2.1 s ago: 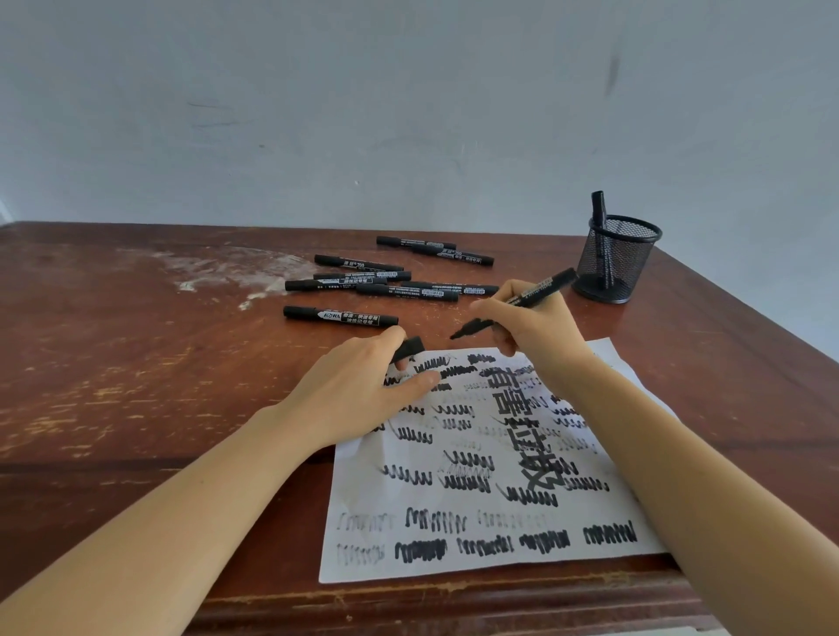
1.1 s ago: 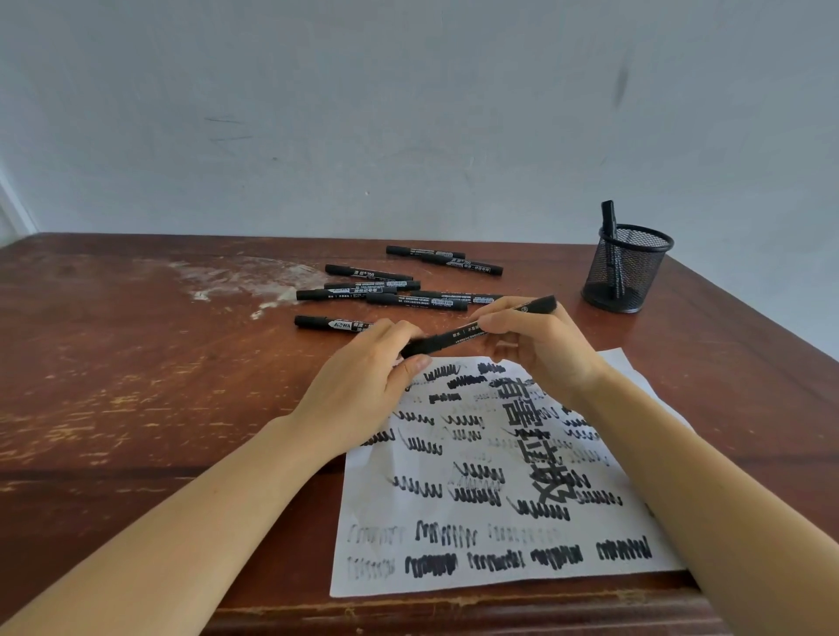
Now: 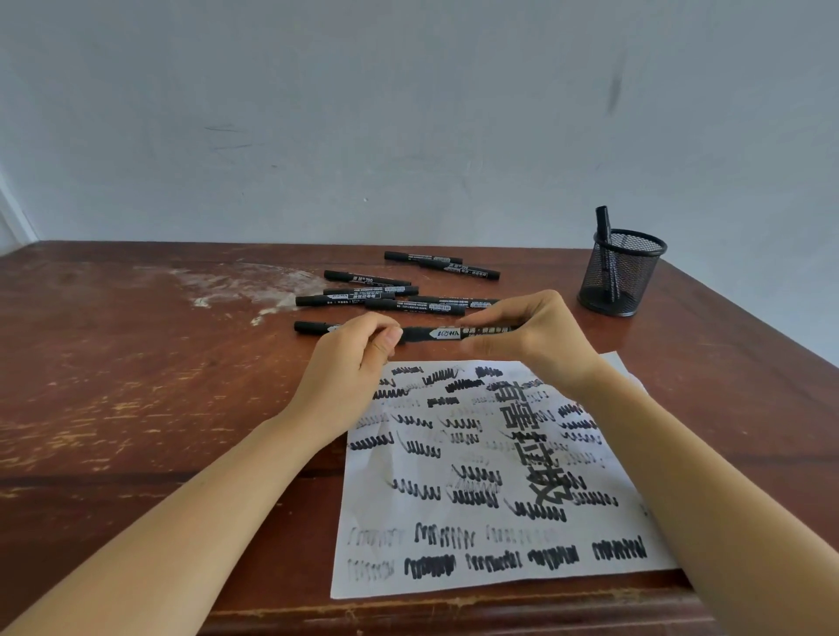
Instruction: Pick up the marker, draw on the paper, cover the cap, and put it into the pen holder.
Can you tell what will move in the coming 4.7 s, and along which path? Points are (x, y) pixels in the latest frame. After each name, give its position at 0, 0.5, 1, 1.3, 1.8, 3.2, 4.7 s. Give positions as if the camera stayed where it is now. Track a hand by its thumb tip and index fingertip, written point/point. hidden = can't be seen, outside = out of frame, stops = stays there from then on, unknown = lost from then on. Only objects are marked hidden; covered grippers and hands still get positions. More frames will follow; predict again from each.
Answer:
black marker: (452, 333) (454, 335) (631, 180) (645, 216) (611, 262) stops
black marker: (414, 306) (414, 306) (414, 306) (414, 306) (414, 306) (422, 311) (527, 294)
left hand: (395, 326)/(406, 330) (405, 343)/(404, 318) (413, 361)/(409, 337) (414, 365)/(410, 343) (413, 366)/(411, 348) (413, 364)/(411, 346) (330, 300)/(326, 371)
right hand: (462, 348)/(460, 323) (452, 339)/(439, 332) (627, 184)/(620, 172) (649, 219)/(642, 200) (634, 244)/(632, 232) (450, 311)/(457, 311) (472, 293)/(502, 306)

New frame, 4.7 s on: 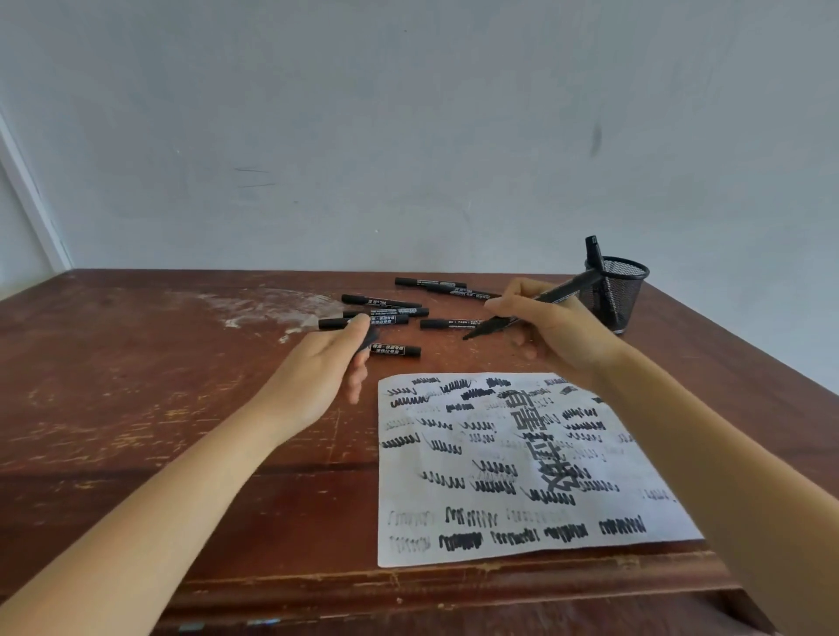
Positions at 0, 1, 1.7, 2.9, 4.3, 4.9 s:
black marker: (535, 304) (438, 375) (449, 369) (481, 337) (422, 357) (412, 363)
left hand: (370, 313)/(364, 373) (414, 429)/(384, 413) (414, 429)/(374, 418) (382, 371)/(383, 409) (364, 360)/(370, 343) (359, 345)/(368, 371)
right hand: (485, 308)/(511, 318) (405, 384)/(428, 389) (423, 376)/(442, 383) (451, 323)/(469, 348) (432, 372)/(440, 355) (415, 380)/(416, 363)

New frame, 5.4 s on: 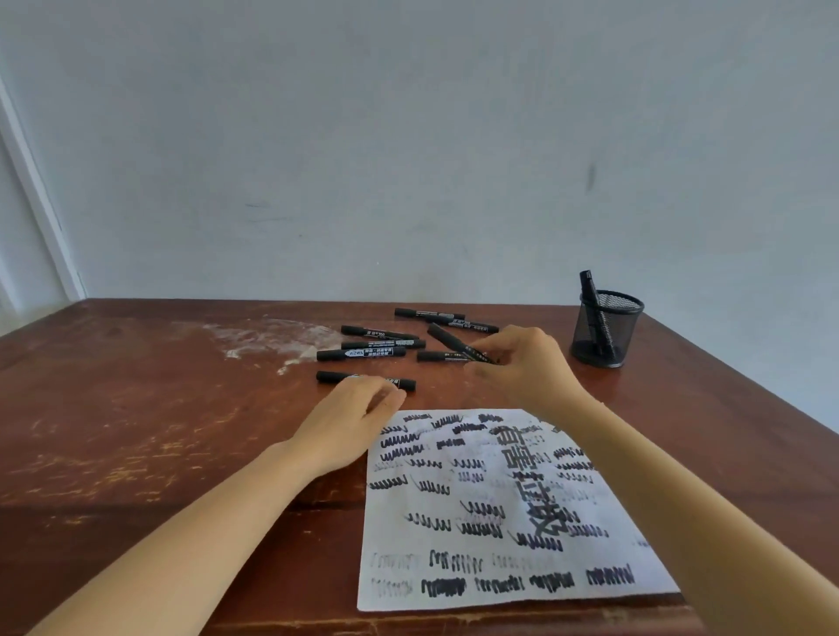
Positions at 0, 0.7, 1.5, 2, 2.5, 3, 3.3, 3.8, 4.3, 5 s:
black marker: (469, 349) (626, 275) (599, 317) stops
black marker: (456, 357) (456, 357) (456, 357) (461, 360) (457, 352) (449, 379) (471, 387) (526, 352) (444, 424) (428, 450)
left hand: (404, 390)/(405, 391) (409, 407)/(414, 400) (406, 407)/(413, 401) (402, 404)/(410, 398) (396, 384)/(401, 373) (422, 402)/(420, 382) (446, 409)/(441, 386) (400, 364)/(406, 414) (400, 458)/(383, 433) (403, 460)/(378, 430)
right hand: (466, 364)/(462, 349) (623, 280)/(623, 273) (530, 305)/(525, 297) (475, 358)/(474, 352) (471, 350)/(471, 352) (455, 371)/(460, 376) (444, 375)/(465, 391) (494, 341)/(519, 357) (406, 429)/(427, 445) (390, 453)/(409, 466)

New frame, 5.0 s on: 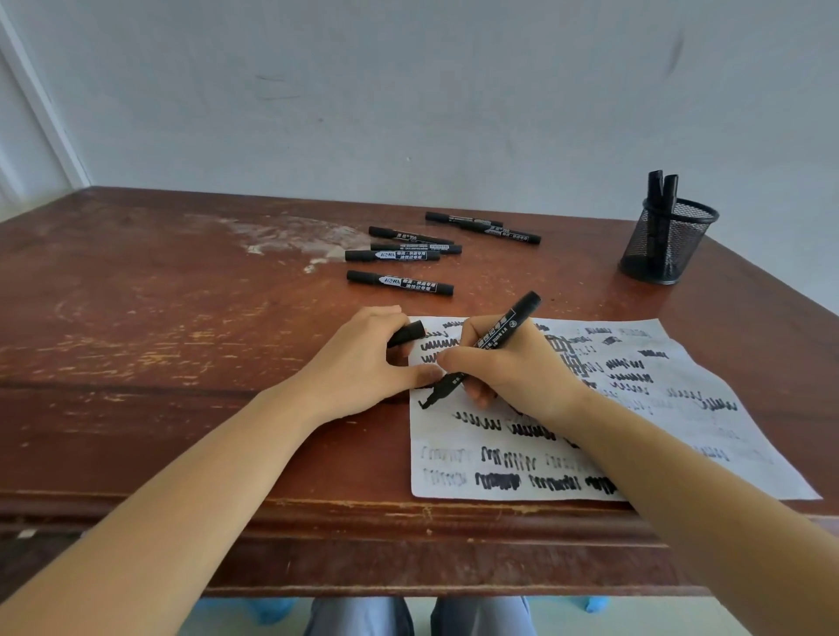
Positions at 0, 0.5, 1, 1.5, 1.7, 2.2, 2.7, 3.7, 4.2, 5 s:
black marker: (481, 350) (489, 344) (499, 339) (509, 334) (511, 333) (525, 288) (489, 303) (476, 303) (499, 301) (747, 157)
left hand: (449, 360)/(419, 331) (448, 362)/(418, 324) (454, 366)/(408, 354) (450, 367)/(405, 353) (450, 368)/(405, 356) (418, 319)/(423, 335) (430, 329)/(432, 315) (416, 302)/(420, 301) (462, 291)/(468, 275) (502, 322)/(506, 323)
right hand: (437, 352)/(459, 366) (451, 345)/(479, 358) (461, 340)/(488, 354) (473, 340)/(500, 353) (476, 337)/(498, 350) (496, 281)/(483, 294) (489, 291)/(486, 304) (478, 314)/(485, 303) (503, 315)/(492, 308) (740, 167)/(737, 153)

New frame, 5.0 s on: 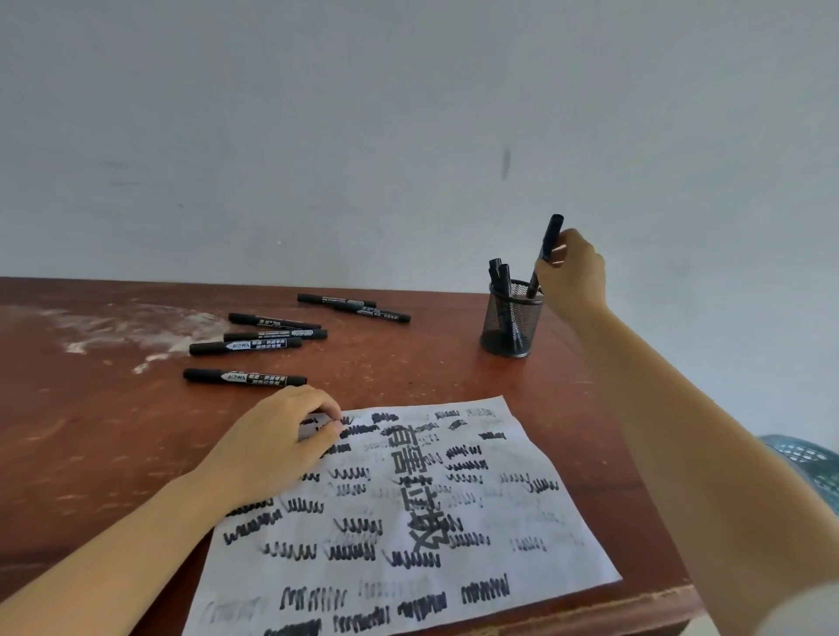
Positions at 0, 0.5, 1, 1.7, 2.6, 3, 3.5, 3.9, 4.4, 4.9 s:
black marker: (545, 256) (516, 312) stops
black marker: (245, 378) (245, 378) (245, 378) (283, 372) (468, 344) (506, 363) (471, 380) (459, 386) (464, 384) (475, 379)
left hand: (343, 419)/(349, 419) (342, 419)/(346, 423) (313, 427)/(329, 425) (240, 386)/(240, 370) (383, 379)/(354, 432) (433, 438)/(394, 446) (433, 436)/(401, 415) (430, 435)/(392, 422) stops
right hand: (548, 261)/(546, 249) (529, 291)/(528, 286) (320, 343)/(326, 341) (301, 370)/(304, 366) (430, 337)/(468, 349) (471, 358)/(462, 373) (429, 386)/(449, 396) (420, 381)/(430, 396) (437, 384)/(445, 398) (450, 382)/(456, 397)

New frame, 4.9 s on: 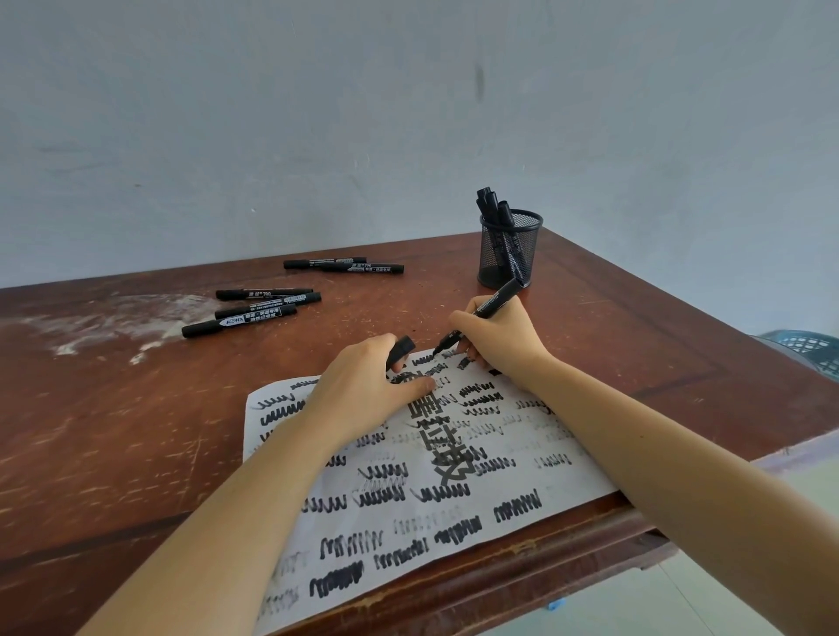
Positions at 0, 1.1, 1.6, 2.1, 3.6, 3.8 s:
black marker: (478, 315) (471, 295) (453, 310) (448, 312) (529, 159) (530, 195)
left hand: (444, 374)/(402, 370) (413, 340)/(403, 363) (422, 343)/(409, 343) (407, 338)/(402, 327) (383, 349)/(387, 338) (393, 354)/(389, 338)
right hand: (453, 321)/(462, 335) (464, 285)/(454, 298) (454, 291)/(455, 307) (451, 303)/(452, 304) (531, 170)/(531, 152) (533, 207)/(529, 194)

